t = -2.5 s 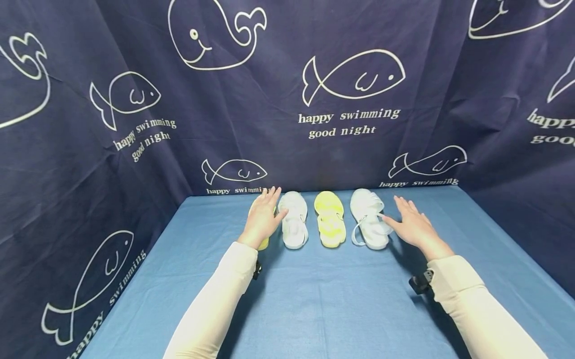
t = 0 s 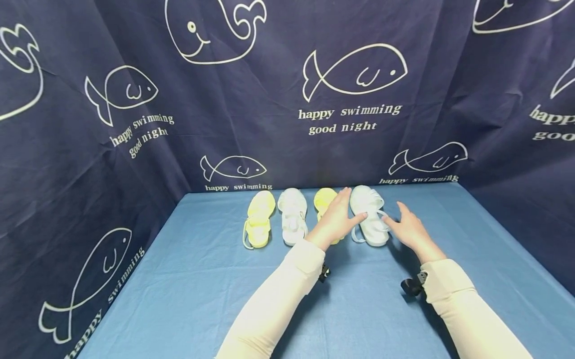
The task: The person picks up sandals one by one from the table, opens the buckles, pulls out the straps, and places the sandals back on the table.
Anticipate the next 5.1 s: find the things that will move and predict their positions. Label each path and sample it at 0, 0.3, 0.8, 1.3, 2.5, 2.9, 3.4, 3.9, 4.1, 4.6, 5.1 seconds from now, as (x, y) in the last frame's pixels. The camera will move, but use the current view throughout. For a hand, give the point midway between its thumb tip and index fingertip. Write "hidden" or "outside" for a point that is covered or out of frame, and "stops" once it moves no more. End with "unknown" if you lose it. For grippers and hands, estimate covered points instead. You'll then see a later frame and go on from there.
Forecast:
left hand: (364, 200) (367, 204) (370, 209) (375, 217) (375, 222) (377, 224) (378, 226) (377, 229) (377, 229) (376, 231) (374, 232)
right hand: (398, 209) (398, 208) (396, 210) (395, 215) (393, 220) (393, 221) (394, 223) (395, 226) (395, 226) (398, 229) (398, 231)

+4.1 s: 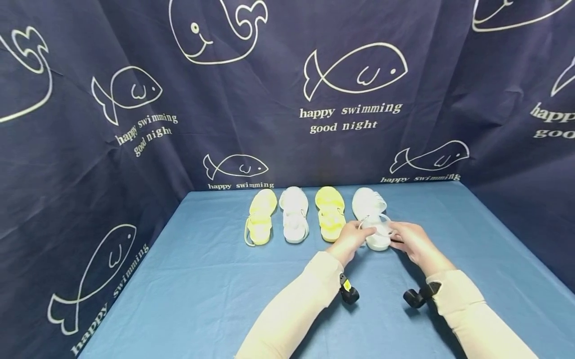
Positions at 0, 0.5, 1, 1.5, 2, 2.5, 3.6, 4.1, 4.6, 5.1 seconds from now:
white sandal: (373, 218) (373, 221) (373, 223) (373, 224) (375, 225) (376, 228) (376, 232) (377, 234) stops
left hand: (378, 227) (376, 229) (374, 230) (374, 232) (375, 235) (376, 237) (378, 242) (379, 245) (380, 247) (380, 249)
right hand: (396, 225) (398, 227) (398, 229) (398, 231) (397, 233) (398, 236) (401, 242) (401, 244) stops

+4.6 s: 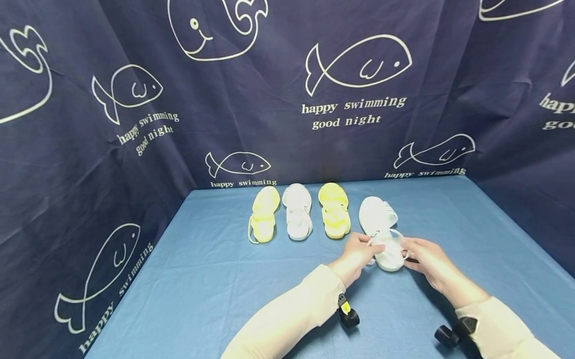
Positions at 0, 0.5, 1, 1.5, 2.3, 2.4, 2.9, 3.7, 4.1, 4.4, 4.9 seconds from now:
right hand: (408, 243) (409, 244) (409, 247) (410, 249) (410, 249) (410, 247) (403, 239) (389, 228) (384, 235) (382, 239) (384, 243)

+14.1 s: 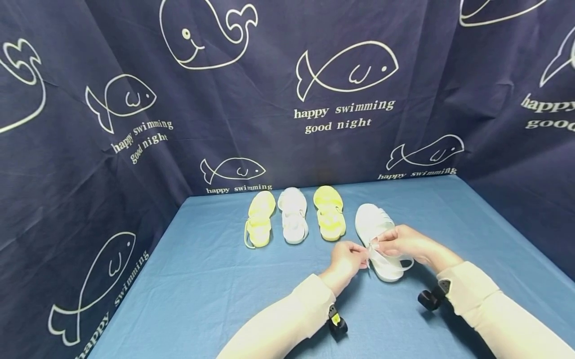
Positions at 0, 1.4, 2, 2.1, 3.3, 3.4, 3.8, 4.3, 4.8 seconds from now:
left hand: (375, 255) (376, 250) (376, 249) (376, 248) (374, 246) (374, 243) (377, 239) stops

